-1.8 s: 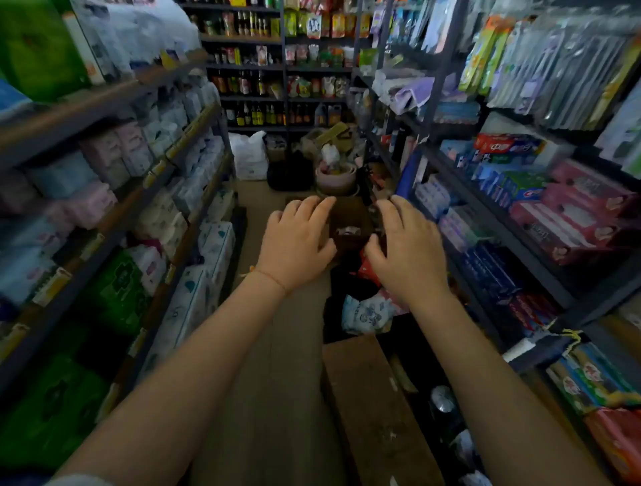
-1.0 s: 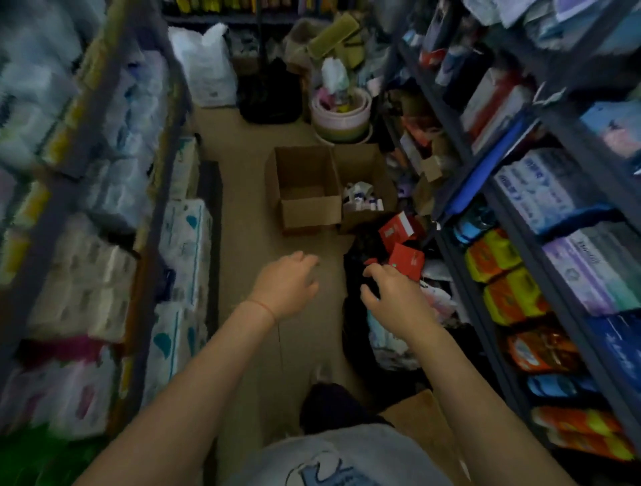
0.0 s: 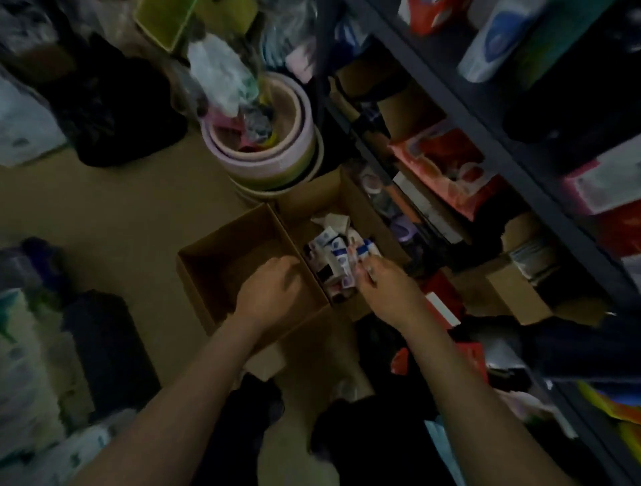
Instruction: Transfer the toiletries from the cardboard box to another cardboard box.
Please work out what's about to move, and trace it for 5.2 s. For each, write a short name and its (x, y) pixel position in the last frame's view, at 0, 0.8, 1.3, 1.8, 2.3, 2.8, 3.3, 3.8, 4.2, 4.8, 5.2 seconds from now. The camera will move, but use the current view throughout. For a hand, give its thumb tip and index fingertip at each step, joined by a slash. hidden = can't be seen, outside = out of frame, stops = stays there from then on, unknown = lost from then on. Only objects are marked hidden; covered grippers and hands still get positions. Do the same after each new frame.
white pump bottle with black label: hidden (323, 262) (328, 268) (331, 259) (267, 245) (252, 289) (264, 298) (270, 292) stops
blue-capped bottle with purple label: hidden hidden hidden (335, 281) (279, 272) (276, 283) (282, 284) stops
blue-capped bottle with yellow label: hidden hidden hidden hidden hidden hidden (336, 270) (336, 270) (331, 263) (274, 262) (308, 295)
left hand: (300, 275)/(301, 259) (312, 259)/(300, 248) (311, 260)/(300, 247) (313, 257)/(300, 245) (272, 250)/(273, 234) (262, 286)/(251, 289) (261, 271)/(263, 272) (311, 246)/(292, 233) (314, 243)/(294, 232) (280, 250)/(275, 249) (288, 254)/(280, 251)
right hand: (359, 272)/(364, 269) (318, 269)/(345, 249) (324, 275)/(348, 254) (329, 263)/(340, 251) (275, 235)/(283, 221) (262, 277)/(273, 278) (262, 261)/(258, 259) (337, 258)/(345, 256) (326, 272)/(335, 271) (294, 244)/(287, 252) (320, 239)/(314, 246)

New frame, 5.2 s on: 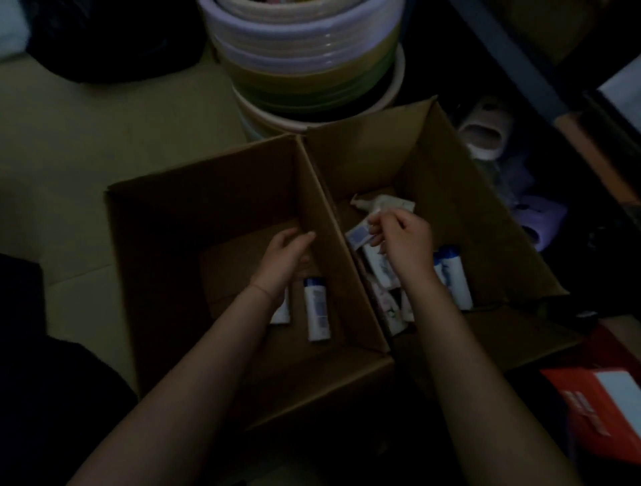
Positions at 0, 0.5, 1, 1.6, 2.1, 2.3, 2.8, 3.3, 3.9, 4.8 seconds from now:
blue-capped white bottle: (379, 264) (391, 248) (383, 233) (312, 281) (280, 242) stops
blue-capped white bottle: (441, 284) (441, 284) hidden hidden (435, 278) (425, 287) (383, 224) (324, 334) stops
pink floral Lux bottle: (386, 304) (386, 304) (386, 304) (386, 304) (386, 304) (386, 304) (386, 304) (386, 304) (368, 287) (307, 227)
left hand: (312, 234)/(298, 228) (390, 229)/(335, 208) (390, 227)/(335, 206) (328, 248)/(295, 243) (377, 261)/(344, 229) (377, 258)/(347, 229) (355, 236)/(340, 235) (308, 260)/(308, 261) (365, 261)/(349, 243) (288, 214)/(299, 217)
right hand: (384, 214)/(369, 224) (395, 257)/(405, 249) (393, 244)/(389, 244) (414, 240)/(403, 243) (424, 293)/(444, 284) (416, 293)/(431, 291) (397, 219)/(377, 224) (379, 250)/(368, 254) (366, 274)/(371, 287) (339, 214)/(328, 214)

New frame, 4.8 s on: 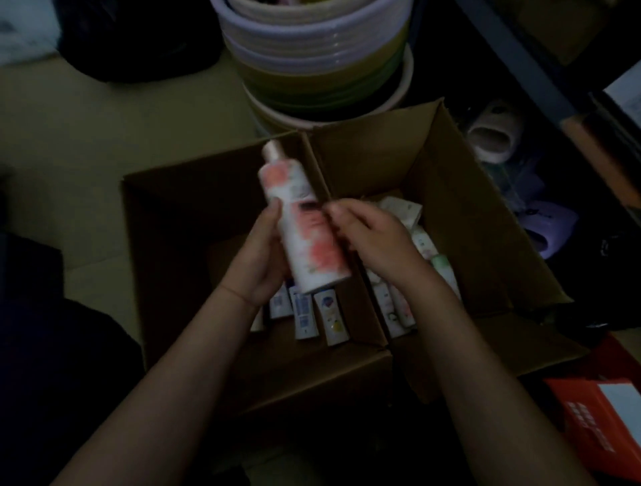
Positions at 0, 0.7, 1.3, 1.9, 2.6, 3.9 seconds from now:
pink floral Lux bottle: (303, 220) (310, 268) stops
pink floral Lux bottle: hidden hidden (399, 277) (404, 217) (333, 288) (333, 288)
blue-capped bottle with purple label: (470, 285) (470, 285) (470, 285) (470, 285) (470, 285) (354, 234)
left hand: (286, 207)/(300, 213) (347, 222)/(318, 214) (378, 230)/(343, 213) (366, 197)/(350, 218) (299, 254)/(288, 258) (297, 214)/(325, 225)
right hand: (335, 209)/(325, 209) (366, 216)/(354, 238) (386, 291)/(409, 284) (387, 223)/(395, 216) (407, 250)/(401, 259) (379, 205)/(355, 222)

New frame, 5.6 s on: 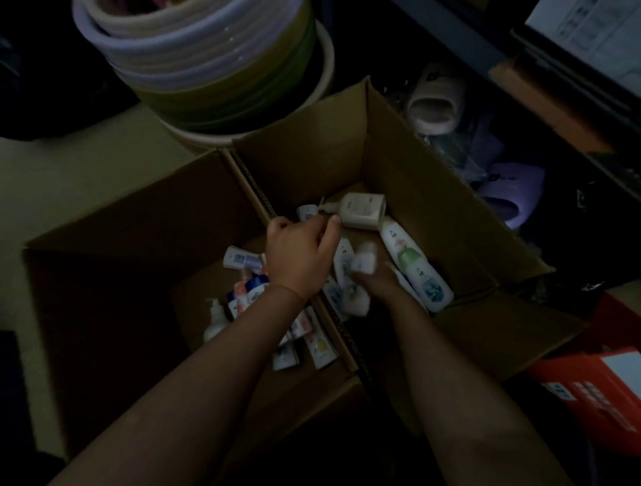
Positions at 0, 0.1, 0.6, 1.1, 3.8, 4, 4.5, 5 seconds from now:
white bottle with pale pink cap: (360, 280) (365, 253) (222, 305) (255, 308) stops
green-capped white bottle: (425, 280) (425, 280) (420, 271) (417, 267) (232, 253) stops
cream-capped bottle with purple flowers: (397, 302) (397, 302) (397, 302) (397, 302) (374, 277) (356, 235) (251, 316) (243, 282)
left hand: (335, 216)/(329, 243) (341, 219)/(335, 240) (245, 255)/(244, 265) (343, 242)/(336, 257) (339, 250)/(302, 212) (341, 248)/(305, 213) (250, 257)/(218, 254) (304, 253)/(284, 233)
right hand: (348, 272)/(368, 262) (353, 237)/(361, 236) (323, 187)/(302, 210) (410, 280)/(436, 274) (359, 283)/(376, 274) (345, 242)/(351, 230) (348, 217)/(334, 236) (339, 281)/(352, 286)

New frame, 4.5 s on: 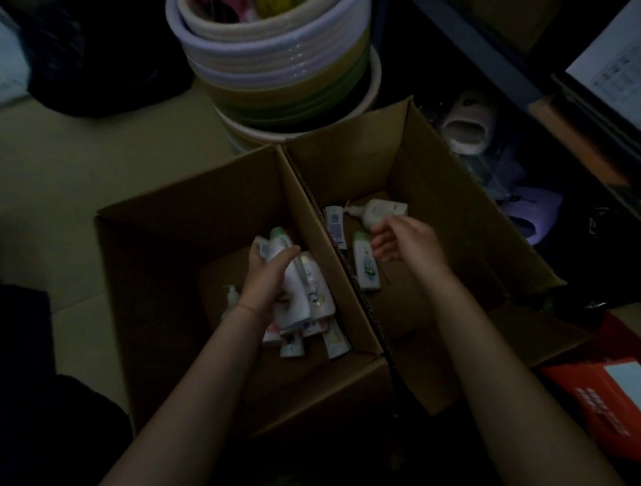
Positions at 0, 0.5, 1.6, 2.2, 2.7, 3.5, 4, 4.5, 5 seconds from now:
cream-capped bottle with purple flowers: (289, 296) (288, 256) stops
green-capped bottle with blue flowers: (363, 294) (363, 294) (287, 270) (221, 280) stops
green-capped bottle with green leaves: (366, 262) (366, 262) (366, 262) (361, 260) (356, 258) (318, 321) stops
cream-capped bottle with yellow flowers: (421, 250) (421, 250) (421, 250) (421, 250) (421, 250) (417, 250) (414, 249) (394, 261) (298, 234)
left hand: (297, 243)/(262, 238) (341, 245)/(321, 226) (259, 222)/(238, 207) (342, 244)/(310, 211) (342, 243)/(310, 209) (316, 223)/(278, 215) (383, 221)/(370, 234) (391, 219)/(371, 231) (306, 204)/(271, 200)
right hand: (388, 218)/(373, 233) (360, 278)/(370, 285) (358, 200)/(341, 231) (365, 265)/(373, 266) (347, 272)/(349, 280) (391, 231)/(382, 239) (412, 261)/(429, 260) (388, 255)/(386, 263) (397, 179)/(360, 209)

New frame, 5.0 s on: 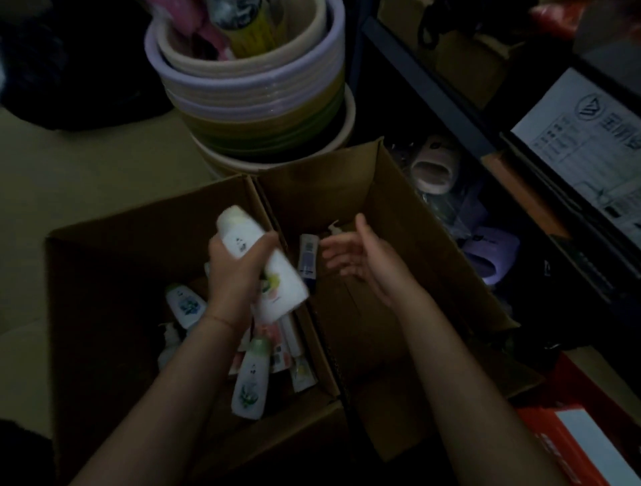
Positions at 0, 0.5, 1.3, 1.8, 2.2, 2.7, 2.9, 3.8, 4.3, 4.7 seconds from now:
cream-capped bottle with yellow flowers: (262, 265) (249, 288) stops
white pump bottle with pale label: (353, 246) (351, 247) (342, 286) (226, 282) (230, 322) (203, 338) stops
blue-capped white bottle: (309, 260) (309, 260) (309, 260) (309, 260) (309, 260) (309, 260) (305, 245) (244, 274) (191, 287) (191, 287)
left hand: (269, 237)/(236, 230) (306, 246)/(277, 224) (304, 242)/(273, 224) (216, 272)/(206, 262) (229, 287)/(208, 286) (288, 240)/(271, 227) (285, 242)/(277, 229) (201, 258)/(192, 246) (131, 308)/(61, 285) (89, 326)/(95, 333)
right hand: (359, 218)/(323, 244) (356, 258)/(370, 245) (328, 288)/(345, 279) (259, 244)/(262, 251) (283, 255)/(282, 239) (313, 257)/(315, 246) (299, 261)/(302, 253) (242, 272)/(255, 228) (264, 277)/(264, 240) (271, 287)/(282, 269)

